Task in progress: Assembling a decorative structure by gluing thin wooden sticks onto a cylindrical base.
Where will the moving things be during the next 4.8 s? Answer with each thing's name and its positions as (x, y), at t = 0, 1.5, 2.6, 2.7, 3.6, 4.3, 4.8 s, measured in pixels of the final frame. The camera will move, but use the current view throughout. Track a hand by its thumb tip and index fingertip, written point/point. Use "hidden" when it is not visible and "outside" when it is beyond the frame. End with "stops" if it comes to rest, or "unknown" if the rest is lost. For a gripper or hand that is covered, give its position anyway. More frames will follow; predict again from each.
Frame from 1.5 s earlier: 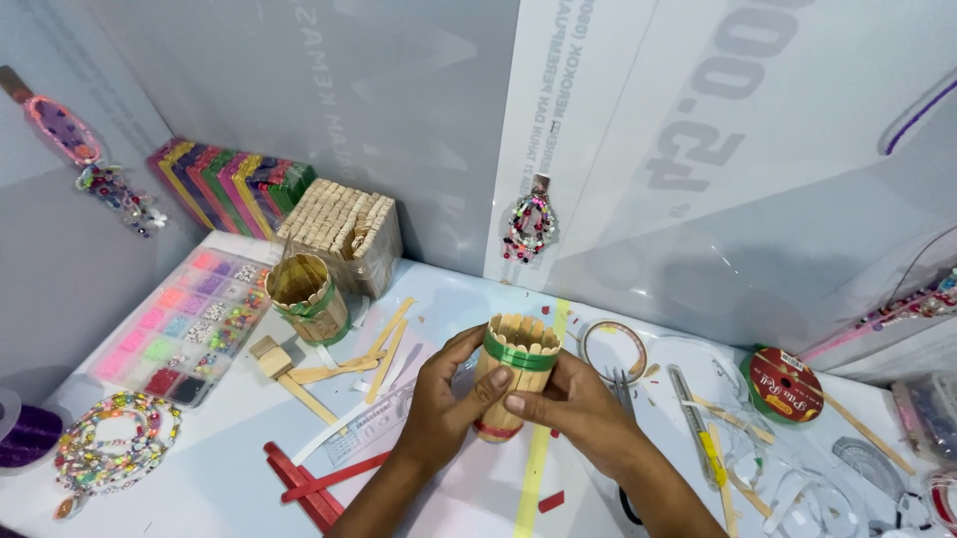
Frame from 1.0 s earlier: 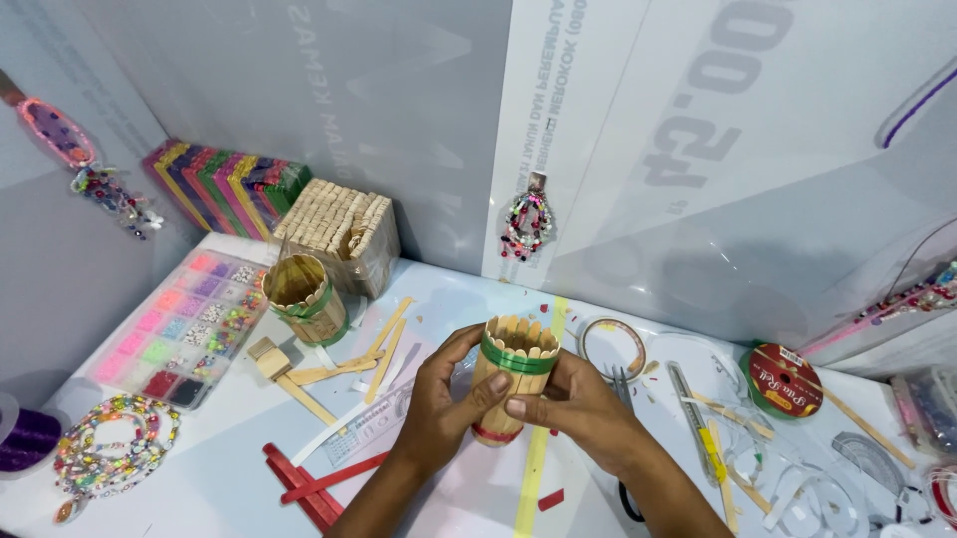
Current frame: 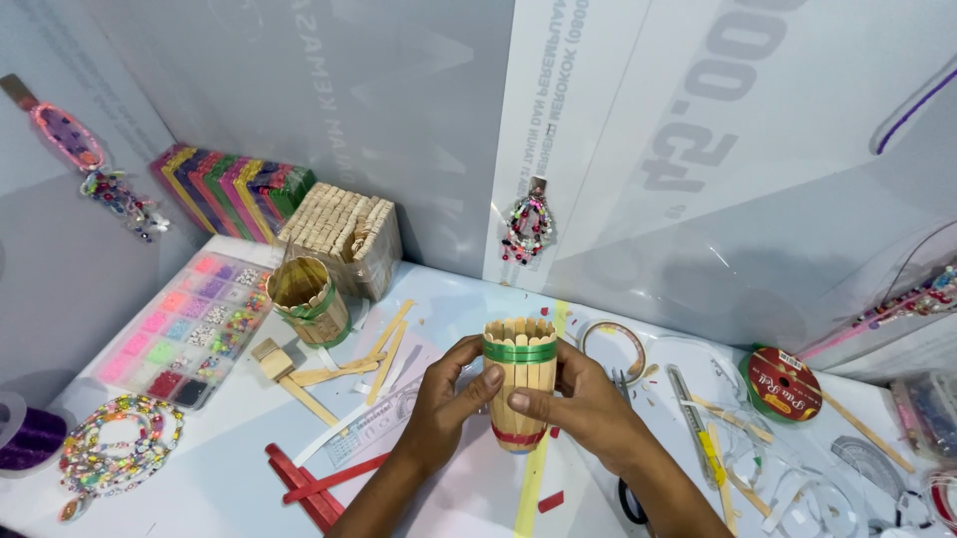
wooden stick vase with green and red ribbons: (520, 384) (536, 374) (525, 378) (523, 378) (514, 379) (511, 378) (495, 404)
left hand: (500, 366)/(522, 342) (517, 377)/(515, 371) (508, 369)/(528, 355) (508, 371)/(528, 356) (516, 379)/(513, 340) (520, 387)/(498, 337) (528, 418)/(519, 357)
right hand: (511, 395)/(508, 347) (517, 408)/(554, 358) (522, 384)/(494, 356) (522, 389)/(488, 358) (524, 394)/(500, 362) (523, 398)/(507, 353) (508, 440)/(478, 383)

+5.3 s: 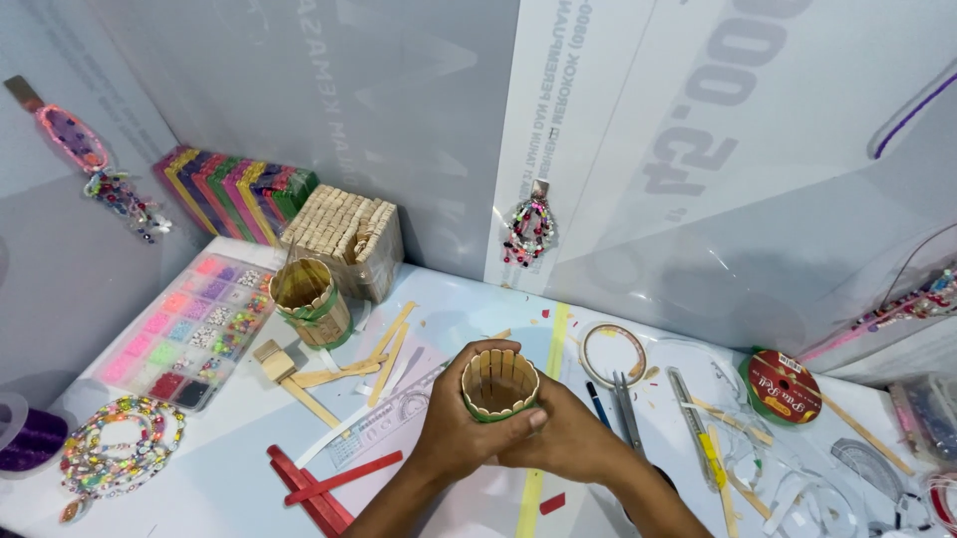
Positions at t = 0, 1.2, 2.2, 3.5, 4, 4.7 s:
wooden stick vase with green and red ribbons: (499, 395) (485, 382) (495, 364) (498, 364) (494, 380) (481, 380)
left hand: (540, 414)/(518, 351) (440, 322)/(473, 293) (507, 370)/(501, 343) (523, 396)/(506, 326) (517, 384)/(513, 353) (502, 364)/(505, 349)
right hand: (489, 456)/(472, 387) (478, 420)/(484, 390) (480, 392)/(514, 362) (477, 404)/(495, 374) (484, 418)/(481, 379) (485, 405)/(480, 375)

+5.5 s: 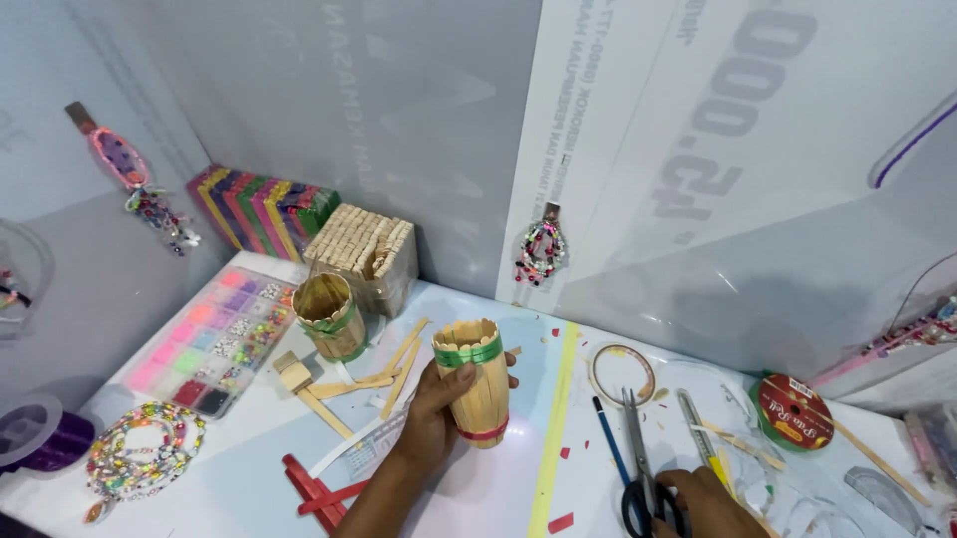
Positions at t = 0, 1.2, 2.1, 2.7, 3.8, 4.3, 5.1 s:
wooden stick vase with green and red ribbons: (476, 381) (499, 389) (554, 462) (569, 479) (568, 472) stops
black-handled scissors: (643, 472) (688, 451) (625, 485) (630, 492) (633, 489) (622, 484) (622, 486)
left hand: (474, 370)/(495, 343) (536, 432)/(512, 344) (573, 511)/(576, 425) (601, 518)/(598, 447) (596, 532)/(595, 425) (596, 529)/(588, 426) (588, 523)/(587, 431)
right hand: (648, 522)/(653, 484) (711, 500)/(689, 444) outside/(612, 477) outside/(616, 467) outside/(613, 474) outside/(609, 483) outside/(612, 483)

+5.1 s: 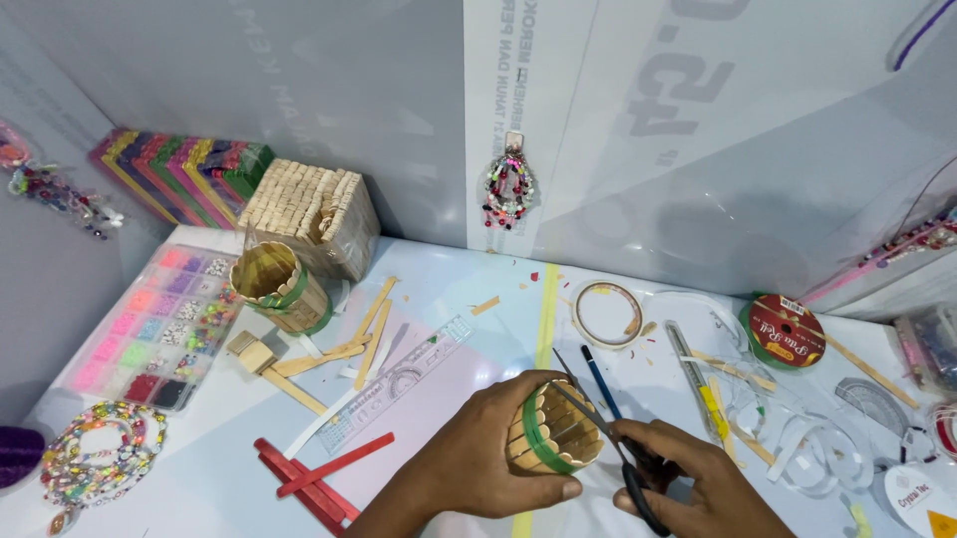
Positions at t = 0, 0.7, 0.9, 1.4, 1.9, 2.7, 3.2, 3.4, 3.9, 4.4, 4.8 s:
wooden stick vase with green and red ribbons: (552, 430) (539, 407) (527, 390) (524, 387) (523, 388) (520, 387) (519, 396) (520, 401) (475, 399) (456, 393) (450, 384)
black-handled scissors: (613, 436) (634, 446) (635, 445) (635, 442) (633, 442) (632, 439) (634, 438) (638, 435) (643, 428) stops
left hand: (576, 490)/(572, 388) (577, 452)/(564, 386) (566, 422)/(532, 348) (564, 418)/(526, 343) (563, 418)/(526, 344) (561, 418)/(509, 334) (557, 411)/(533, 354) (545, 431)/(547, 382) (437, 372)/(512, 349) (409, 339)/(512, 332) (399, 330)/(498, 314)
right hand: (613, 495)/(604, 429) (625, 472)/(603, 433) (626, 477)/(604, 440) (631, 476)/(608, 439) (629, 471)/(607, 436) (629, 469)/(609, 436) (630, 470)/(612, 435) (636, 469)/(616, 423) (635, 457)/(620, 418) (636, 451)/(620, 418) (635, 448)/(631, 417)

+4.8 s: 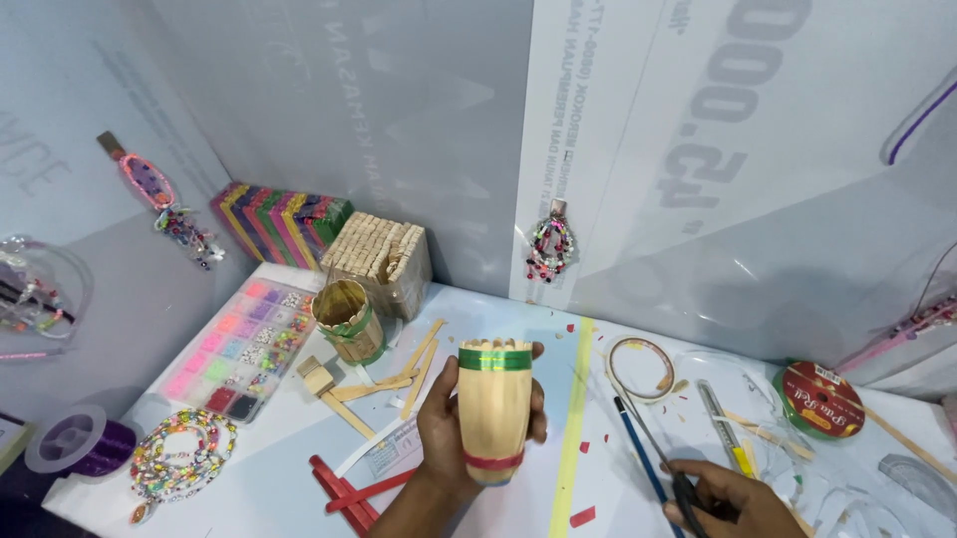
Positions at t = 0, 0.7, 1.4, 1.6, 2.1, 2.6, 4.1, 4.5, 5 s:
wooden stick vase with green and red ribbons: (495, 411) (518, 389) (555, 443) (544, 444) (567, 461) (577, 492) (581, 439) (577, 452) (573, 448)
black-handled scissors: (673, 478) (711, 493) stops
left hand: (455, 358)/(540, 352) (529, 378)/(531, 356) (553, 431)/(585, 387) (528, 416)/(580, 397) (569, 437)/(568, 422) (574, 465)/(565, 462) (597, 506)/(589, 383) (596, 488)/(591, 406) (588, 454)/(579, 395)
right hand: (667, 501)/(663, 471) (710, 534)/(715, 495) (577, 429)/(585, 415) (574, 423)/(574, 422) (567, 436)/(581, 439) (581, 477)/(583, 481) (598, 468)/(602, 468) (592, 504)/(619, 411) (577, 503)/(590, 396)

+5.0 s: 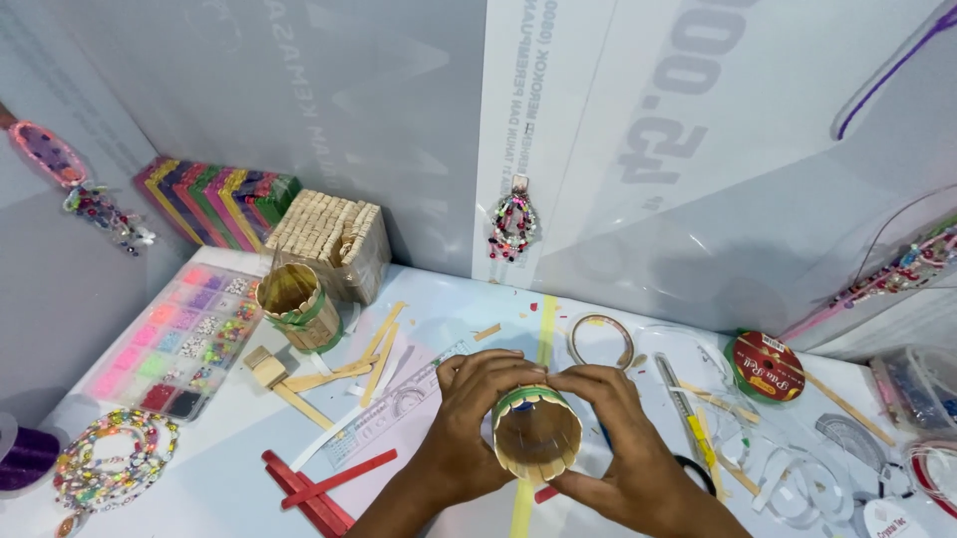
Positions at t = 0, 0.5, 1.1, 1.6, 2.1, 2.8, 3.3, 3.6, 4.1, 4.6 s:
wooden stick vase with green and red ribbons: (535, 432) (533, 427) (534, 423) (533, 426) (512, 420) (521, 413) (518, 401) (546, 353) (492, 378) (495, 385)
left hand: (550, 437)/(541, 379) (553, 438)/(519, 349) (542, 423)/(507, 350) (542, 420)/(524, 363) (531, 407)/(510, 368) (522, 399)/(511, 371) (509, 377)/(505, 352) (513, 396)/(449, 308) (504, 334)/(506, 340) (504, 344)/(504, 338)
right hand: (541, 485)/(552, 379) (528, 462)/(538, 373) (515, 462)/(530, 367) (523, 467)/(529, 371) (530, 501)/(559, 382) (542, 535)/(519, 469) (499, 451)/(521, 495) (555, 418)/(567, 424) (488, 478)/(499, 463) (486, 506)/(493, 483)

